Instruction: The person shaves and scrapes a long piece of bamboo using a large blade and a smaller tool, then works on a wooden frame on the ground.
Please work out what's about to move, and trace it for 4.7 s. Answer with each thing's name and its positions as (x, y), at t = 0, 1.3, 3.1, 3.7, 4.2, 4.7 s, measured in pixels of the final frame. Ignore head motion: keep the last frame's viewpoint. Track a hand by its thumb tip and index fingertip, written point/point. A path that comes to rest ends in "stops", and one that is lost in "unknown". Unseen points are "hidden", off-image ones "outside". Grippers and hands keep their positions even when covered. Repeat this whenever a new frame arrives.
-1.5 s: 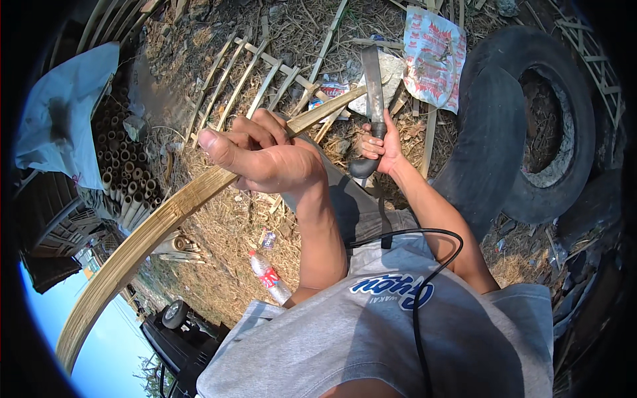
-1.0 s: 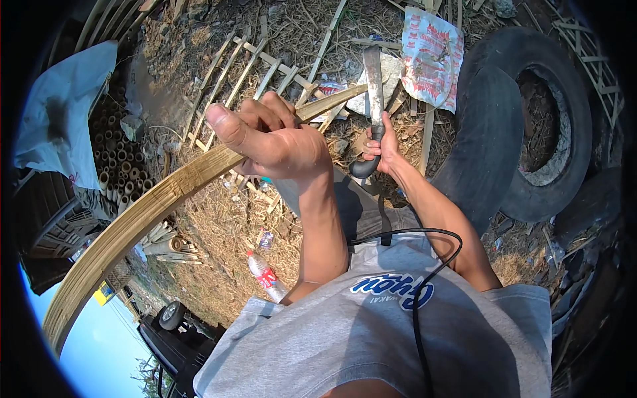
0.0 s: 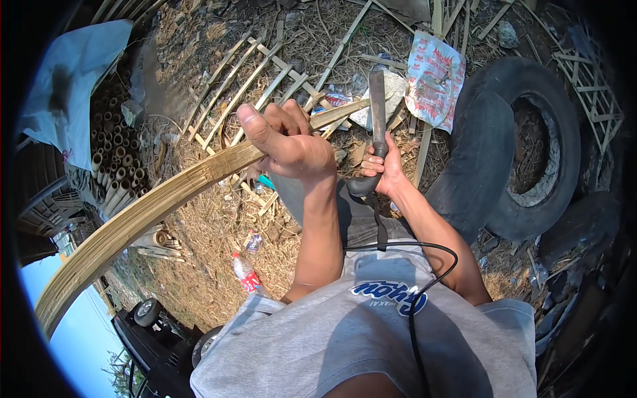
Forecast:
long bamboo strip: (214, 169) (204, 188) (200, 172) (201, 175) (209, 153) (206, 125)
machete with black handle: (378, 127) (379, 121) (380, 123) (376, 116) (382, 120) (386, 105)
left hand: (240, 110)/(274, 143) (211, 145)/(252, 167) (195, 145)/(226, 159) (196, 147)/(230, 164) (212, 114)/(248, 147) (197, 97)/(233, 120)
right hand: (388, 130)/(375, 154) (390, 122)/(375, 141) (388, 131)/(379, 153) (382, 127)/(381, 149) (388, 129)/(384, 148) (394, 109)/(381, 139)

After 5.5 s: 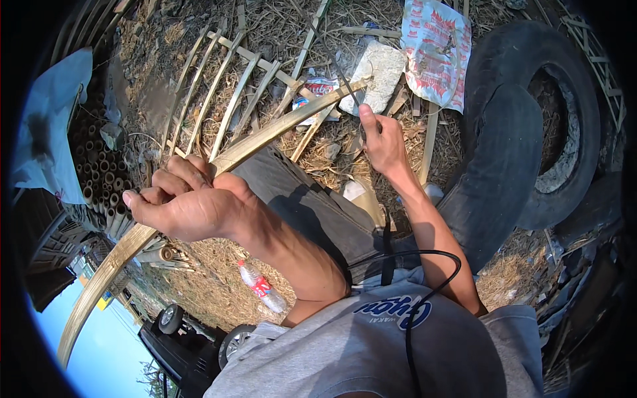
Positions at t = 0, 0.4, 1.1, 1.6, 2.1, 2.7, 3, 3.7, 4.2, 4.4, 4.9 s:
long bamboo strip: (169, 207) (164, 202) (160, 205) (167, 199) (174, 224) (163, 217) (165, 218) (156, 143) (158, 190) (175, 216) (162, 187)
machete with black handle: (357, 101) (363, 102) (359, 104) (374, 101) (348, 93) (359, 94) (356, 94) (375, 94) (360, 99) (363, 106) (369, 107)
left hand: (129, 199)/(172, 210) (125, 185)/(170, 200) (121, 187)/(165, 195) (130, 186)/(169, 195) (140, 202)/(189, 211) (135, 195)/(179, 204) (133, 199)/(178, 209) (283, 79)/(304, 100) (268, 89)/(295, 108) (261, 111)/(294, 122) (300, 91)/(325, 110)
right hand: (365, 107)/(364, 137) (368, 108)/(378, 143) (365, 108)/(376, 141) (380, 111)/(383, 148) (370, 117)/(372, 143) (370, 114)/(374, 148) (369, 112)/(375, 145) (379, 109)/(376, 138) (364, 112)/(359, 138) (368, 123)/(364, 148) (375, 126)/(369, 148)

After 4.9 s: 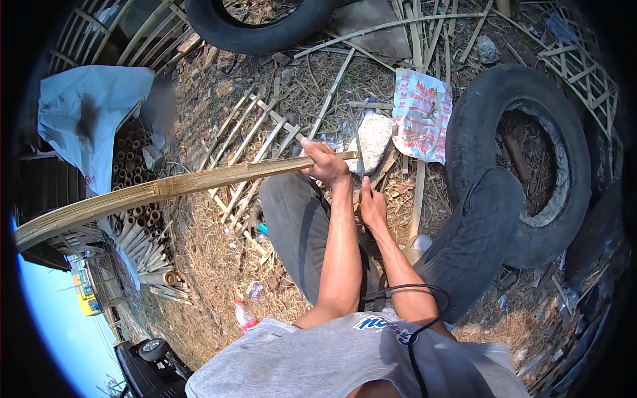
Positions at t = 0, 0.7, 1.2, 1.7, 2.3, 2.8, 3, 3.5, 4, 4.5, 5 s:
long bamboo strip: (194, 182) (187, 207) (188, 206) (191, 153) (216, 210) (180, 215) (170, 219) (238, 184) (256, 195) (261, 200) (262, 201)
machete with black handle: (361, 164) (359, 164) (363, 165) (362, 162) (316, 242) (311, 243) (318, 231) (290, 182) (290, 186) (288, 169) (283, 152)
bamboo lattice frame: (254, 159) (254, 159) (254, 159) (254, 159) (254, 159) (254, 159) (254, 159) (266, 165) (268, 172) (266, 173) (268, 161)
left hand: (302, 139)/(319, 155) (294, 149)/(313, 166) (297, 149)/(310, 158) (257, 147)/(288, 152) (258, 230)/(269, 240) (180, 225)/(189, 240) (171, 221)/(182, 231) (262, 208)/(268, 213) (280, 212)/(279, 217) (275, 208)/(276, 214) (281, 215)/(281, 220)
right hand: (365, 178)/(362, 202) (361, 180)/(362, 202) (369, 178)/(367, 207) (366, 177)/(375, 197) (309, 229)/(318, 253) (305, 226)/(311, 247) (304, 223)/(314, 240) (301, 202)/(311, 190) (299, 207)/(308, 195) (302, 190)/(315, 184) (305, 171)/(313, 164)

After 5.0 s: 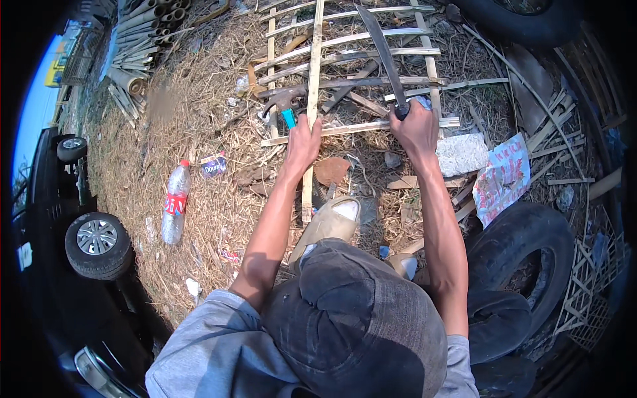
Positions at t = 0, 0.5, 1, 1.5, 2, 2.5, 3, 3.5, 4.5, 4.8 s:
long bamboo strip: (314, 90) (324, 100) (302, 98) (216, 117) (344, 93) (425, 84) (529, 91) (491, 126) (374, 103) (423, 118)
machete with black handle: (392, 75) (370, 94) (338, 100) (360, 67) (391, 76) (423, 64) (394, 100) (368, 132) (425, 248) (455, 260)
bamboo lattice frame: (348, 62) (345, 74) (342, 79) (344, 68) (366, 73) (383, 36) (440, 43) (406, 34) (410, 81) (410, 81)
claw hammer with teal and black handle: (291, 123) (292, 151) (296, 152) (261, 167) stops
left hand: (319, 121)/(311, 125) (316, 133)/(302, 130) (300, 133)/(290, 131) (249, 140)/(244, 145) (348, 108)/(335, 109) (378, 17)/(352, 14) (457, 82)/(468, 84) (445, 132)/(444, 120) (375, 115)/(366, 132) (424, 130)/(419, 149)
right hand: (393, 112)/(405, 114) (358, 120)/(379, 124) (327, 129)/(347, 130) (346, 108)/(361, 111) (375, 99)/(388, 108) (403, 48)/(398, 71) (435, 94)/(423, 81) (405, 88)/(401, 87) (408, 266)/(408, 278) (423, 294)/(428, 301)

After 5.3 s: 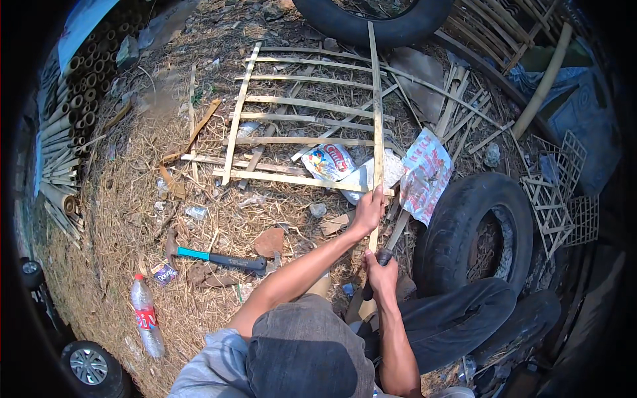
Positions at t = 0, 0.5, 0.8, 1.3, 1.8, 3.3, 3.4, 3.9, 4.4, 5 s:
long bamboo strip: (378, 159) (388, 163) (387, 168) (388, 167) (386, 170) (389, 171) (389, 171) (390, 172) (388, 174) (386, 175)
machete with black handle: (395, 237) (398, 281) (390, 277) (399, 278) (399, 282) (400, 287) stops
bamboo lattice frame: (307, 111) (316, 117) (315, 124) stops
left hand: (380, 186)/(382, 204) (343, 180)/(329, 182) (342, 187)/(326, 190) (367, 181)/(355, 182) (392, 163)/(380, 155) (396, 162)/(382, 161) (396, 162)/(381, 162) (396, 163)/(381, 165) (393, 161)/(381, 162) (391, 161)/(378, 160)
right hand: (368, 251)/(369, 261) (371, 290)/(378, 288) (365, 284)/(371, 290) (375, 288)/(381, 292) stops

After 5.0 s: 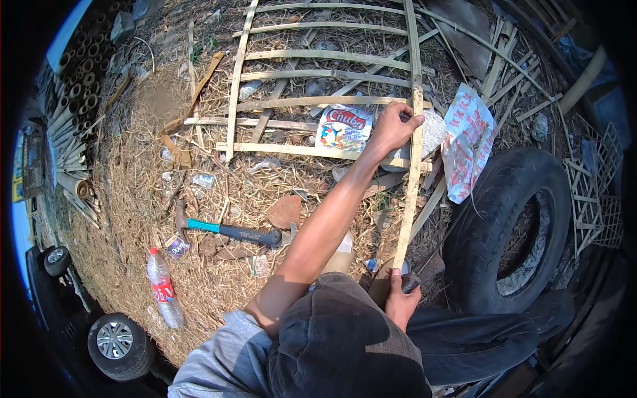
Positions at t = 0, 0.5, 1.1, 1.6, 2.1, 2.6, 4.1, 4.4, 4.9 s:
long bamboo strip: (417, 134) (418, 133) (419, 135) (419, 135) (415, 135) (408, 134) (328, 123) (326, 131) (324, 138)
machete with black handle: (420, 271) (431, 268) (526, 291) (436, 201) (432, 221) (427, 222) (366, 202) (352, 190) (353, 192)
left hand: (423, 118)/(408, 115) (423, 112)/(413, 112) (423, 115)/(414, 115) (423, 113)/(412, 111) (416, 111)/(406, 113) (407, 104)/(403, 106) (329, 92)/(316, 96) (332, 108)/(315, 118) (340, 132)/(326, 136)
right hand: (396, 271)/(396, 274) (395, 277)/(404, 273) (482, 287)/(489, 285) (404, 229)/(414, 230) (410, 228)/(412, 233) (403, 233)/(406, 235) (338, 224)/(340, 221) (326, 230)/(333, 229) (325, 228)/(332, 230)

